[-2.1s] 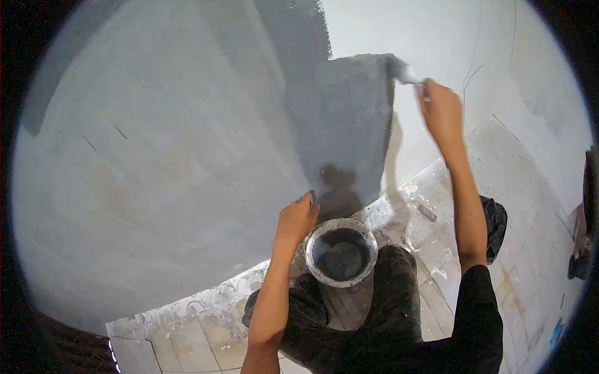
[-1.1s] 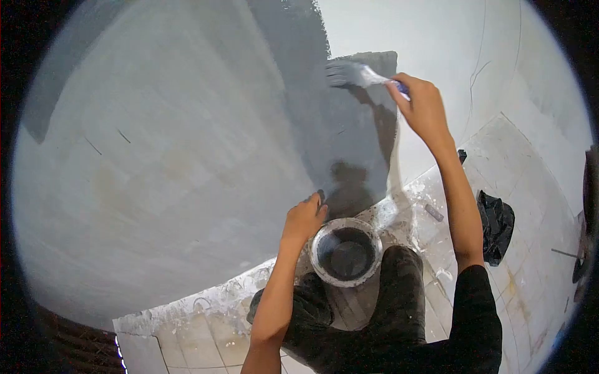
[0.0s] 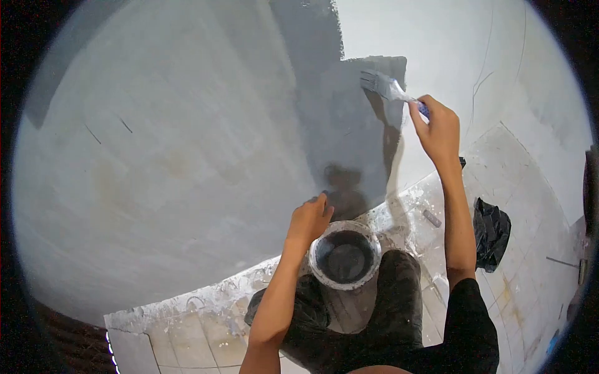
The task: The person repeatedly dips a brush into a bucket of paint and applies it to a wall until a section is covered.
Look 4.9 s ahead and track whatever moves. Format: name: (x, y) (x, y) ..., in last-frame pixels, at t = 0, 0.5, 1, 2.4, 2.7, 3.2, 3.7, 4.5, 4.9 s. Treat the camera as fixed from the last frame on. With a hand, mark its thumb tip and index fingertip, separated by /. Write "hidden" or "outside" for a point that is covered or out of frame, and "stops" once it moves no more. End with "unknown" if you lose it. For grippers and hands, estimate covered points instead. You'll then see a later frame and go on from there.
paintbrush with blue and white handle: (390, 90) (367, 90) (380, 86) (409, 85) (400, 168) (344, 255) (348, 255) (347, 252) (348, 257)
left hand: (332, 207)/(323, 203) (331, 209)/(321, 204) (328, 208)/(320, 203) (332, 210)/(323, 207) (320, 217)/(311, 213) (326, 227)/(316, 223) (325, 227)/(315, 221) (331, 227)/(321, 220) (333, 227)/(322, 223)
right hand: (411, 103)/(418, 105) (391, 100)/(398, 102) (398, 99)/(407, 103) (424, 95)/(429, 96) (417, 174)/(418, 179) (348, 255)/(357, 255) (344, 269)/(348, 266) (350, 256)/(359, 255) (351, 257)/(353, 257)

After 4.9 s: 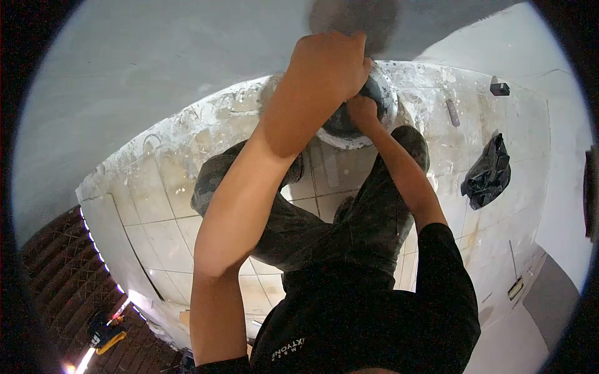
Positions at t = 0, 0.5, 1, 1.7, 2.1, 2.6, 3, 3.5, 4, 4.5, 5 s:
paintbrush with blue and white handle: (348, 104) (349, 118) (387, 111) hidden hidden hidden hidden hidden hidden hidden hidden
left hand: (368, 60)/(349, 46) (362, 59)/(344, 41) (368, 5)/outside outside outside unknown
right hand: (351, 105)/(354, 106) (357, 114)/(367, 118) (409, 123)/(398, 137) (537, 57)/(521, 61) unknown

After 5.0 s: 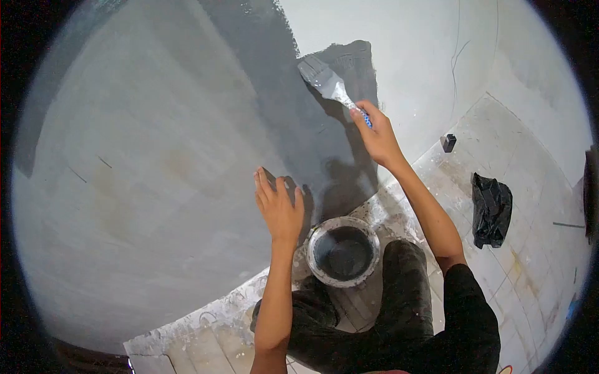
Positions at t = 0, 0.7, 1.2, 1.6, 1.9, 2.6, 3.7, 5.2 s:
paintbrush with blue and white handle: (333, 89) (370, 107) (355, 81) (348, 88) (344, 92) (350, 112) (381, 83) (385, 65)
left hand: (296, 189)/(283, 179) (300, 188)/(286, 180) (299, 190)/(285, 183) (308, 199)/(290, 190) (312, 203)/(291, 191) (308, 196)/(291, 188) (307, 196)/(292, 186) (302, 196)/(286, 188)
right hand: (351, 111)/(351, 112) (382, 120)/(379, 129) (367, 103)/(363, 114) (364, 109)/(359, 116) (361, 114)/(356, 120) (365, 131)/(362, 137) (392, 97)/(388, 110) (397, 76)/(397, 96)

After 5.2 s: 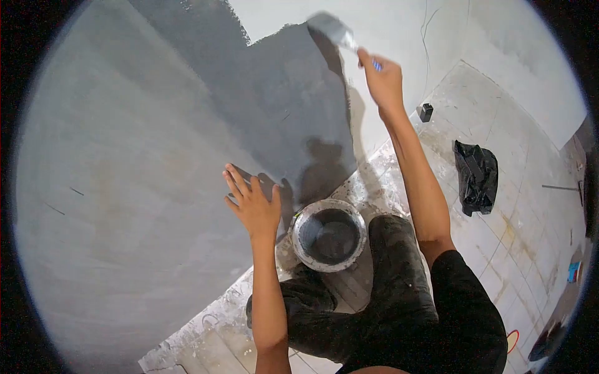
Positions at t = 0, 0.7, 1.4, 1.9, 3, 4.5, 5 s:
paintbrush with blue and white handle: (344, 39) (351, 104) (340, 205) (333, 236) (335, 240) (355, 79) (352, 80)
left hand: (274, 187)/(257, 181) (275, 186)/(258, 179) (286, 211)/(276, 205) (294, 230)/(287, 227) (292, 232)/(282, 229) (297, 201)/(288, 199) (290, 200)/(281, 198)
right hand: (359, 50)/(361, 70) (360, 109)/(367, 124) (352, 206)/(356, 207) (340, 236)/(340, 231) (342, 239)/(342, 235) (366, 102)/(358, 106) (363, 101)/(364, 101)

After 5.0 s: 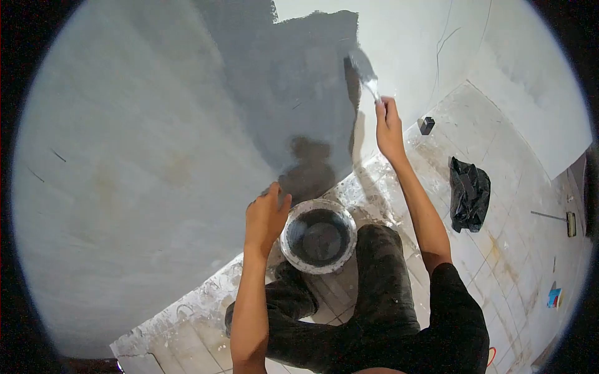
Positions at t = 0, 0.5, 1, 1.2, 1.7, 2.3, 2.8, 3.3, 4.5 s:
paintbrush with blue and white handle: (370, 80) (374, 80) (364, 70) (364, 88) (367, 103) (370, 93) (369, 108) (359, 136) (353, 82)
left hand: (289, 195)/(278, 192) (291, 197)/(281, 192) (294, 201)/(285, 197) (294, 204)/(284, 200) (298, 203)/(288, 199) (307, 207)/(297, 199) (311, 205)/(301, 198) stops
right hand: (378, 103)/(378, 103) (381, 100)/(380, 100) (374, 91)/(374, 91) (374, 105)/(374, 106) (375, 120)/(374, 122) (376, 110)/(373, 110) (374, 124)/(372, 123) (367, 149)/(368, 150) (358, 101)/(358, 103)

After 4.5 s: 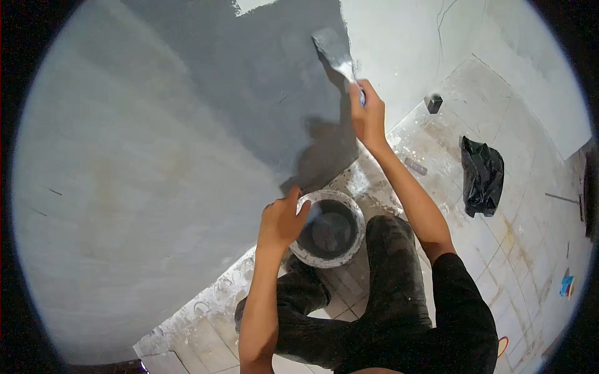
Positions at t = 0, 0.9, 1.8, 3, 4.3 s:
paintbrush with blue and white handle: (343, 65) (365, 118) (353, 91) (353, 91) (360, 102)
left hand: (309, 202)/(298, 193) (322, 210)/(312, 203) (317, 214)/(305, 206) stops
right hand: (351, 86)/(352, 88) (371, 130)/(370, 132) (361, 107)/(364, 108) (362, 112)/(364, 109) (368, 117)/(374, 121)

